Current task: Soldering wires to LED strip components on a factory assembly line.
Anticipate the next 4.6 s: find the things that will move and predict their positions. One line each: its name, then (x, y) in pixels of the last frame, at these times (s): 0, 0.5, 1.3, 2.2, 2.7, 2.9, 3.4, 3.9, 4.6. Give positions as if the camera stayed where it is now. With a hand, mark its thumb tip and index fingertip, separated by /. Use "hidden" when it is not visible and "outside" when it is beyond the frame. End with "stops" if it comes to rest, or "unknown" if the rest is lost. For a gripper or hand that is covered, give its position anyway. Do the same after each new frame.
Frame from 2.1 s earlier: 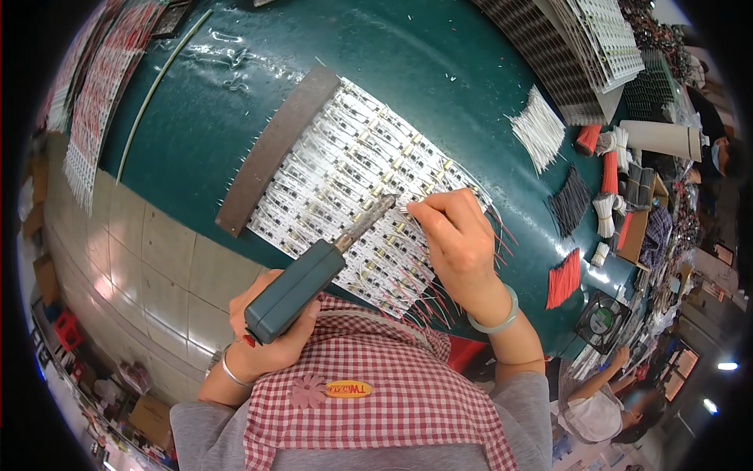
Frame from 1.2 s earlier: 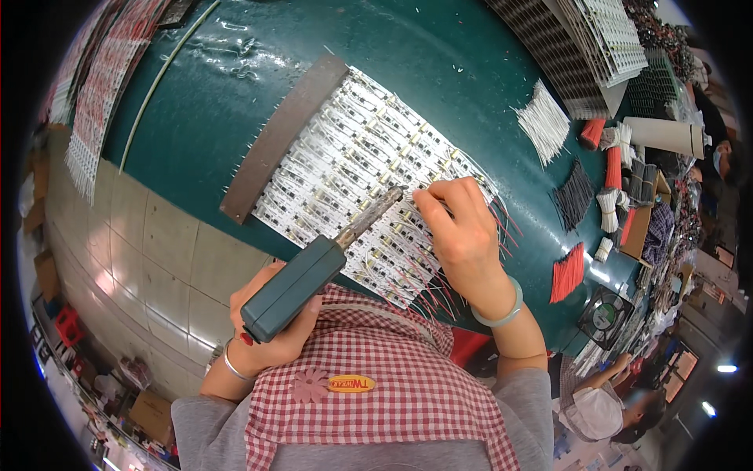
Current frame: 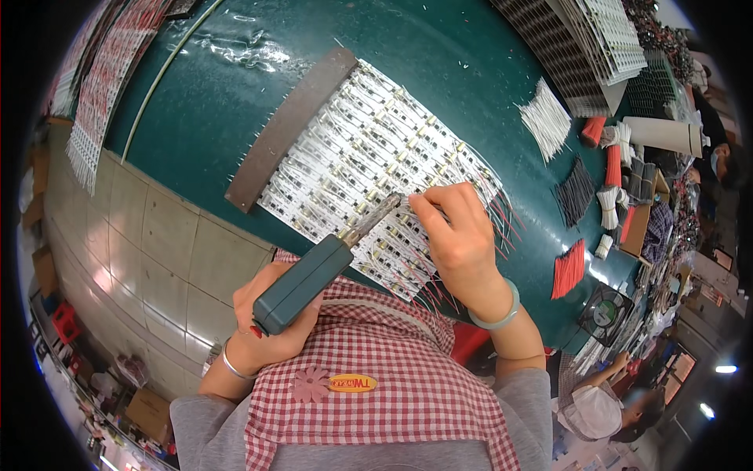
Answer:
dark green soldering gun: (318, 268) (317, 267) (307, 270) (305, 277) (306, 276) (308, 276) (304, 277) (295, 285) (298, 288)
small bunch of white wires: (421, 194) (422, 192) (421, 191) (413, 205) (413, 205) (412, 204) (411, 203) (405, 217) (404, 216)
left hand: (314, 295)/(308, 274) (314, 294)/(310, 274) (310, 298)/(302, 274) (305, 306)/(297, 281) (304, 303)/(298, 280) (308, 304)/(302, 280) (304, 306)/(297, 283) (297, 310)/(289, 285) (298, 315)/(291, 290)
right hand: (429, 222)/(419, 196) (432, 220)/(420, 195) (431, 217)/(419, 197) (426, 230)/(411, 208) (419, 231)/(410, 211) (417, 231)/(410, 213) (417, 230)/(410, 211) (415, 241)/(403, 222) (412, 241)/(401, 225)

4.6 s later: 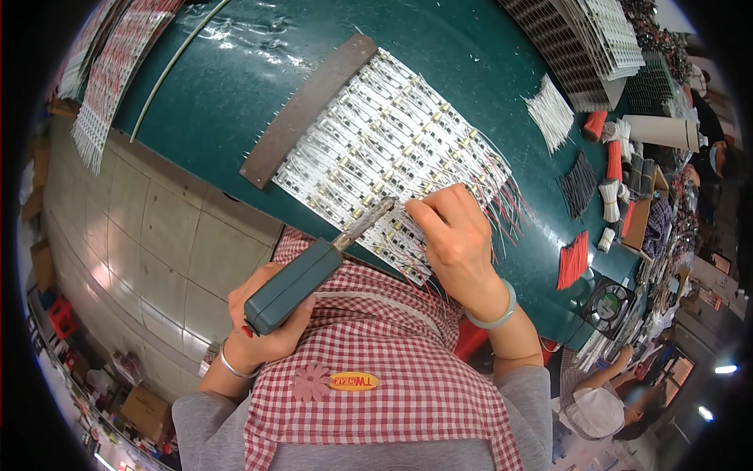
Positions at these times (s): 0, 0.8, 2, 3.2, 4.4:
dark green soldering gun: (308, 271) (314, 269) (296, 271) (304, 280) (296, 290)
small bunch of white wires: (418, 199) hidden (417, 197) (410, 210) (402, 222)
left hand: (307, 299)/(301, 272) (310, 301)/(306, 274) (304, 302)/(298, 279) (304, 308)/(299, 285) (297, 316)/(291, 296)

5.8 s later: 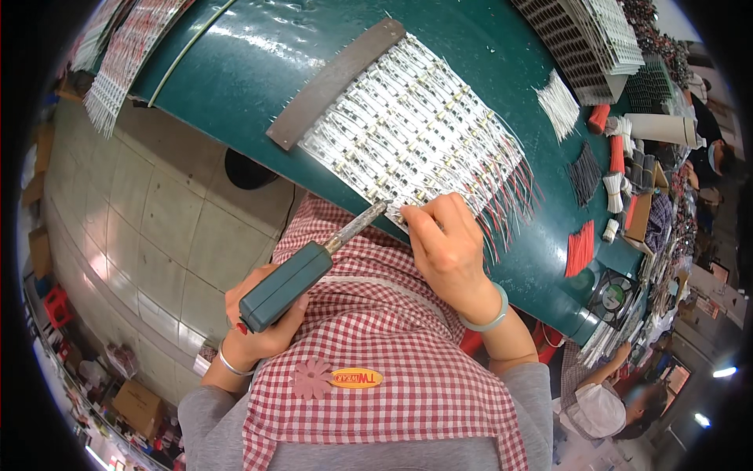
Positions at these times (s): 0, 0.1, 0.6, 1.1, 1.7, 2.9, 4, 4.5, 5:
dark green soldering gun: (300, 273) (301, 274) (305, 273) (284, 272) (287, 227) (355, 204) (314, 164) (309, 146) (309, 120)
small bunch of white wires: (413, 206) (413, 207) (413, 205) (411, 206) (551, 112) hidden hidden hidden hidden
small bunch of black wires: hidden hidden hidden hidden hidden (580, 177) (587, 168) (591, 163) (558, 160)
left hand: (303, 298)/(296, 277) (303, 299)/(297, 277) (306, 299)/(299, 279) (293, 300)/(288, 277) (302, 263)/(299, 234) (366, 237)/(360, 220) (332, 208)/(320, 161) (325, 189)/(316, 146) (328, 175)/(327, 128)
right hand: (417, 224)/(410, 211) (417, 225)/(409, 212) (416, 227)/(406, 206) (414, 229)/(408, 212) (552, 126)/(555, 120) (581, 183)/(583, 180) (587, 174)/(589, 166) (589, 171)/(591, 165) (543, 188)/(547, 185)

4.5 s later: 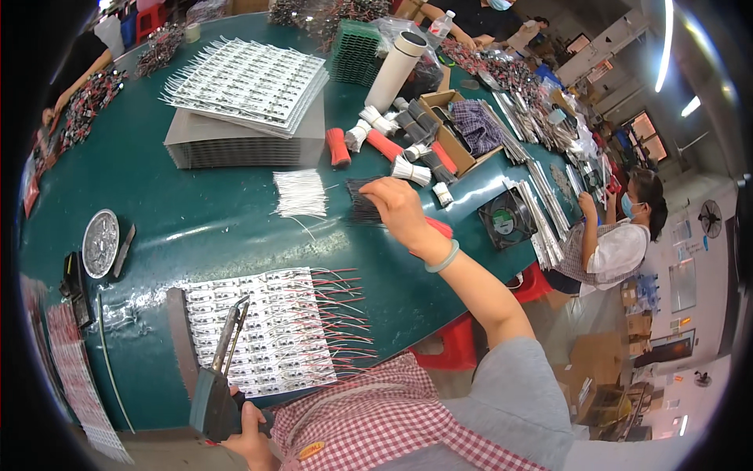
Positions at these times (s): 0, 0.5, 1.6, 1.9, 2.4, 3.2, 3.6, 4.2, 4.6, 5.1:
dark green soldering gun: (214, 391) (196, 388) (233, 354) (236, 353) (239, 354) (242, 369) (244, 368) (239, 373) (241, 371) (246, 367)
small bunch of black wires: (362, 192) (341, 221) (270, 277) (269, 277) (268, 276) (271, 285) stops
left hand: (244, 403)/(218, 386) (231, 405)/(208, 380) (247, 372)/(236, 361) (248, 371)/(238, 361) (250, 374)/(240, 364) (255, 388)/(241, 375) (255, 388)/(244, 376) (254, 391)/(243, 380) (254, 390)/(240, 377) (256, 389)/(247, 378)
right hand: (367, 198)/(363, 194) (354, 252)/(354, 245) (287, 289)/(268, 280) (289, 289)/(268, 278) (285, 290)/(268, 278) (289, 299)/(269, 288) stops

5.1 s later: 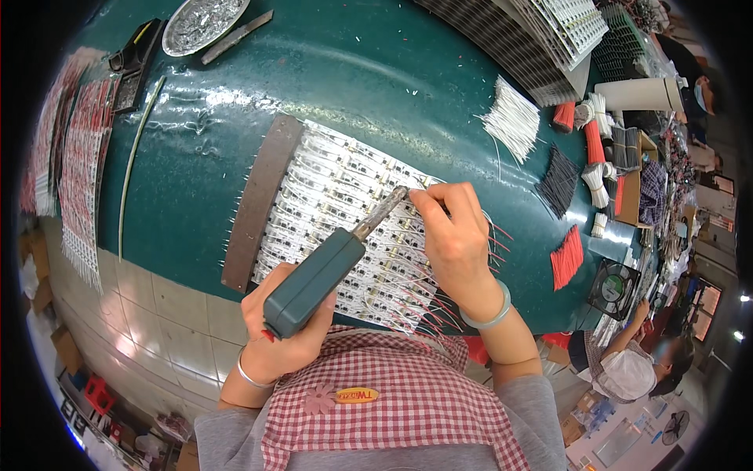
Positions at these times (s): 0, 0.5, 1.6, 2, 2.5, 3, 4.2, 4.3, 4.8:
dark green soldering gun: (328, 267) (262, 250) (307, 277) (318, 278) (310, 284) (307, 291) (300, 301) (300, 302) (306, 309)
small bunch of black wires: (421, 190) (426, 190) (416, 206) (416, 205) (418, 205) (415, 215) (412, 218) (413, 219) (406, 230)
left hand: (324, 299)/(322, 282) (278, 289)/(257, 265) (313, 308)/(306, 287) (320, 305)/(313, 291) (316, 308)/(311, 289) (310, 315)/(299, 297) (308, 324)/(302, 304) (308, 325)/(301, 305) (310, 329)/(303, 314)
right hand: (425, 216)/(420, 193) (430, 215)/(422, 194) (424, 231)/(413, 210) (422, 230)/(414, 209) (422, 230)/(414, 209) (423, 241)/(412, 221) (417, 243)/(409, 222) (418, 245)/(409, 225) (415, 254)/(402, 235)

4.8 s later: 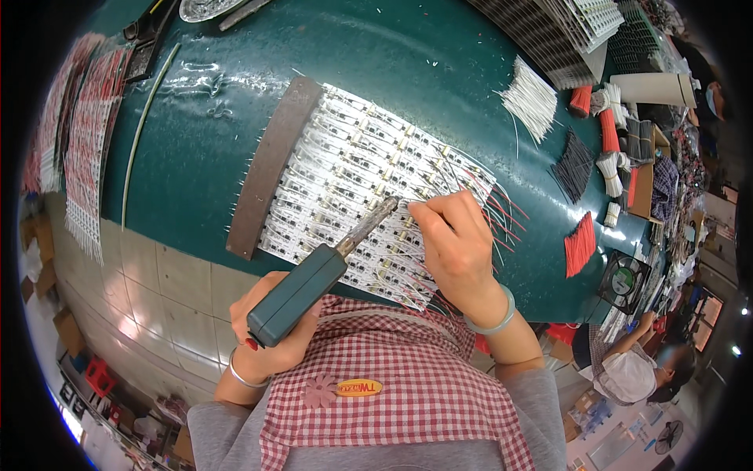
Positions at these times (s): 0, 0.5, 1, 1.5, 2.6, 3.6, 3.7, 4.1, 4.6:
dark green soldering gun: (312, 280) (317, 279) (309, 282) (305, 283) (313, 295) (297, 299) (299, 301) (308, 303) (299, 307)
small bunch of black wires: (421, 201) (420, 201) (420, 200) (420, 200) (414, 214) (413, 224) stops
left hand: (315, 303)/(309, 285) (313, 303)/(310, 287) (313, 305)/(306, 286) (312, 306)/(308, 286) (314, 316)/(307, 291) (307, 321)/(298, 302) (307, 321)/(299, 304) stops
right hand: (429, 228)/(417, 206) (430, 227)/(419, 207) (428, 227)/(418, 205) (431, 227)/(417, 206) (424, 239)/(411, 220) (420, 244)/(409, 228) (418, 246)/(406, 231) stops

